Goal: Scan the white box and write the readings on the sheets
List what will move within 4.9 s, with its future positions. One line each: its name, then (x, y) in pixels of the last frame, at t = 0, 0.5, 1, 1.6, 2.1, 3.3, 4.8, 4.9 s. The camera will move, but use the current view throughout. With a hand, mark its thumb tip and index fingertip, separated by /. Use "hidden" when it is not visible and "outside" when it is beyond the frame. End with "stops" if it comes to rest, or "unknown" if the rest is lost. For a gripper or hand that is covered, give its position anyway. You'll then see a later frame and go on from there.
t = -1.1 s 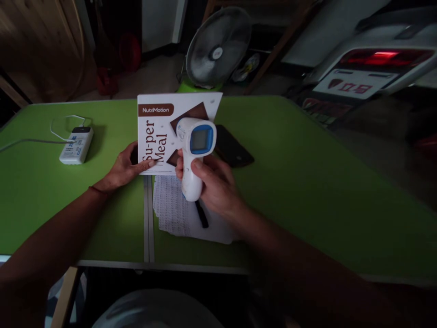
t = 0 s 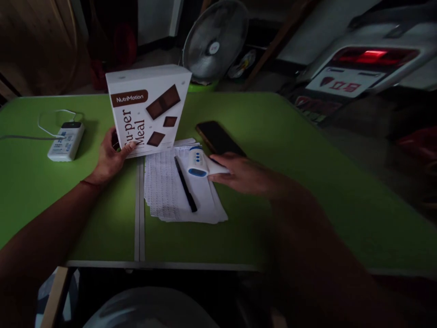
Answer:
white Super Meal box: (149, 109) (147, 111) (137, 107) (151, 116) (148, 98) stops
white and blue infrared thermometer: (207, 166) (247, 181) (247, 181) (247, 181) (204, 172) (213, 164) hidden hidden
stack of written paper sheets: (180, 185) (180, 185) (181, 194) (183, 201) (183, 201) (183, 185) (181, 183) (181, 181)
black pen: (186, 184) (186, 184) (186, 184) (186, 184) (186, 184) (186, 184) (244, 139) (249, 138)
left hand: (138, 143)/(126, 132) (139, 142)/(127, 132) (134, 140)/(120, 129) (136, 146)/(132, 133) (131, 147)/(120, 150) (147, 161)/(148, 160) (146, 154)/(141, 154) (145, 151)/(142, 154)
right hand: (207, 174)/(205, 168) (176, 166)/(171, 156) (163, 184)/(168, 163) (172, 191)/(172, 162) (203, 183)/(193, 168) (211, 174)/(206, 160) (197, 159)/(196, 151) unknown

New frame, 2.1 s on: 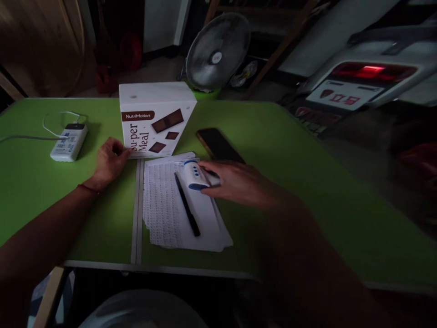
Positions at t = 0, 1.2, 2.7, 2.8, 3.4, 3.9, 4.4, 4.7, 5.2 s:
white and blue infrared thermometer: (203, 178) (212, 170) hidden hidden hidden hidden hidden (253, 193) (253, 193)
stack of written paper sheets: (182, 205) (182, 189) (180, 187) (181, 186) (189, 169) (189, 164) (190, 159) (183, 169) (181, 172)
black pen: (187, 204) (187, 204) (243, 148) (247, 147) (283, 141) (261, 138) (267, 146) (258, 149) (246, 146)
left hand: (133, 149)/(122, 153) (148, 165)/(149, 163) (147, 157)/(142, 157) (146, 154)/(143, 157) (162, 191)/(165, 179) (165, 185)/(171, 170) (155, 170)/(161, 154) (156, 158)/(156, 169) (168, 172)/(166, 165)
right hand: (202, 189)/(193, 173) (211, 180)/(206, 165) (196, 164)/(196, 157) unknown

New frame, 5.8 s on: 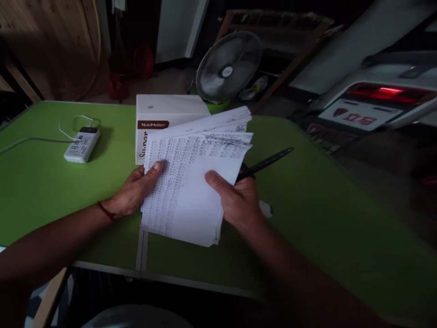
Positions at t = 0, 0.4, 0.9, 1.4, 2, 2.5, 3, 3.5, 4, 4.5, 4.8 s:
stack of written paper sheets: (190, 180) (189, 183) (187, 184) (188, 199) (187, 202) (181, 203) (179, 198) (179, 206) (179, 208) (179, 210) (181, 214)
black pen: (264, 164) (261, 163) (256, 162) (246, 160) (225, 166) (207, 173) (205, 173) (198, 180) (195, 182) (195, 185) (203, 182)
left hand: (165, 163)/(169, 169) (174, 175)/(172, 175) (177, 183)/(174, 184) (179, 185)/(172, 188) (176, 188)/(171, 188) (170, 192)/(160, 196) (167, 194)/(153, 190) (156, 184)/(139, 182) (144, 175)/(131, 174) (142, 175)/(130, 173) (141, 172)/(130, 168)
right hand: (202, 171)/(202, 169) (202, 171)/(201, 169) (202, 170)/(199, 170) (210, 171)/(223, 183) (202, 174)/(207, 177) (196, 180)/(206, 185) (195, 183)/(209, 187) (195, 187)/(203, 190) (192, 186)/(201, 189) (194, 188)/(203, 185) (201, 185)/(203, 182)

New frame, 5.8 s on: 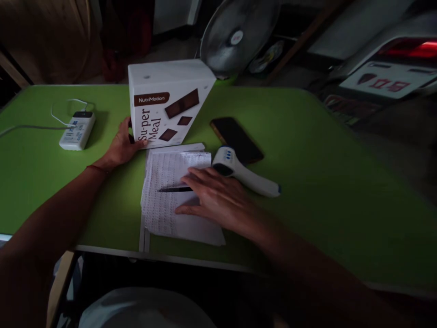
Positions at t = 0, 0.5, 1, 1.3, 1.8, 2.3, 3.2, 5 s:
white Super Meal box: (168, 97) (168, 94) (176, 111) (173, 109) (172, 111) (172, 113) hidden (170, 111)
white and blue infrared thermometer: (241, 171) (241, 171) (241, 171) (236, 168) (236, 157) (232, 158) (222, 160) (222, 160)
black pen: (179, 190) (188, 178) (190, 185) (233, 158) (249, 148) (219, 171) (175, 203) (179, 202)
right hand: (177, 207)/(183, 188) (187, 196)/(186, 177) (196, 200)/(196, 188) (238, 173)/(242, 166) (239, 170)/(240, 154) unknown

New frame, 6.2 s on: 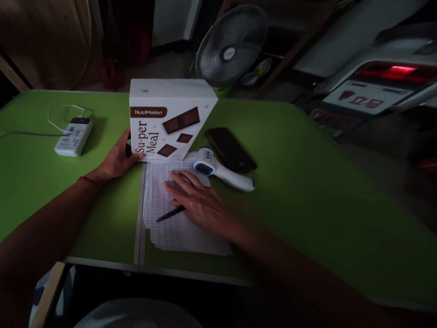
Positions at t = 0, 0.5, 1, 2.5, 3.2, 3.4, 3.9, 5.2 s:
black pen: (173, 212) (212, 167) (228, 165) (247, 181) (209, 179) (211, 183) (215, 185) (213, 177)
left hand: (148, 155)/(142, 132) (148, 156)/(130, 138) (153, 161)/(138, 170) (158, 184)/(153, 173) (157, 187)/(156, 174) (157, 187)/(156, 174) (154, 186)/(154, 173) (154, 186)/(155, 171)
right hand: (183, 195)/(163, 186) (199, 178)/(203, 160) (225, 168)/(209, 153) (204, 170)/(204, 168) (177, 174)/(179, 175) (174, 180)/(177, 182) (185, 164)/(177, 171) (178, 178)/(178, 176)

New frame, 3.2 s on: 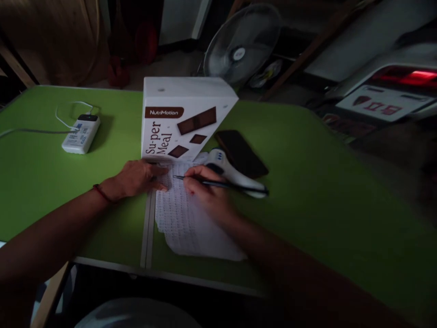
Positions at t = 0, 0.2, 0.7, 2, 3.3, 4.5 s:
black pen: (222, 185) (224, 189) (228, 192) (225, 183) (222, 180) (220, 179)
right hand: (187, 178)/(189, 180) (183, 184)/(186, 186) (197, 168)/(188, 175) (187, 182)/(187, 180) stops

